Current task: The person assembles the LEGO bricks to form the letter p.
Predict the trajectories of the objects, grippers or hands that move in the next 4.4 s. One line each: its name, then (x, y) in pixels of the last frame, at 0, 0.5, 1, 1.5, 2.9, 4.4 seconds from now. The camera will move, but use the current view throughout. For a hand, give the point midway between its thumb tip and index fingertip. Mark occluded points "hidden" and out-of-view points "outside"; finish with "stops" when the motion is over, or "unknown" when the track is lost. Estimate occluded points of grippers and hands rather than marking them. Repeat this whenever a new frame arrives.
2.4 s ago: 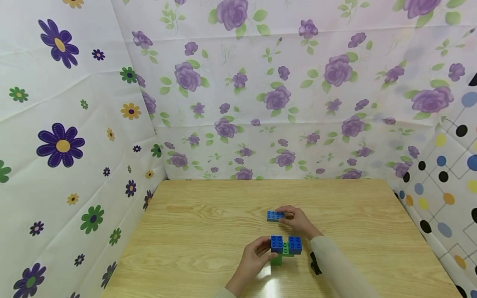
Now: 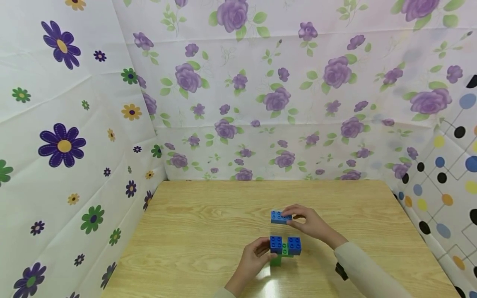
light blue 2x4 LEGO brick: (281, 218) (282, 223) (284, 229) (283, 235) (283, 239) (283, 239)
right hand: (281, 217) (281, 222) (283, 228) (283, 234) (281, 240) (280, 241)

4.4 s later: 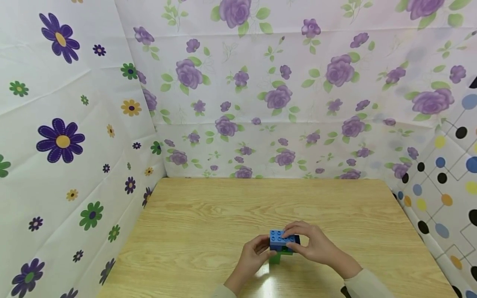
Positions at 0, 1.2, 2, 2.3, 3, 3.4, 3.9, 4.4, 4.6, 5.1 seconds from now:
light blue 2x4 LEGO brick: (282, 238) (283, 239) (283, 239) (282, 235) (278, 217) (277, 211) stops
green and dark blue LEGO assembly: (280, 252) (280, 252) (281, 252) (280, 250) (278, 238) (276, 233) stops
left hand: (272, 242) (272, 242) (267, 243) (267, 240) (264, 227) stops
right hand: (280, 239) (289, 233) (292, 240) (292, 237) (290, 222) (287, 217) (286, 217) stops

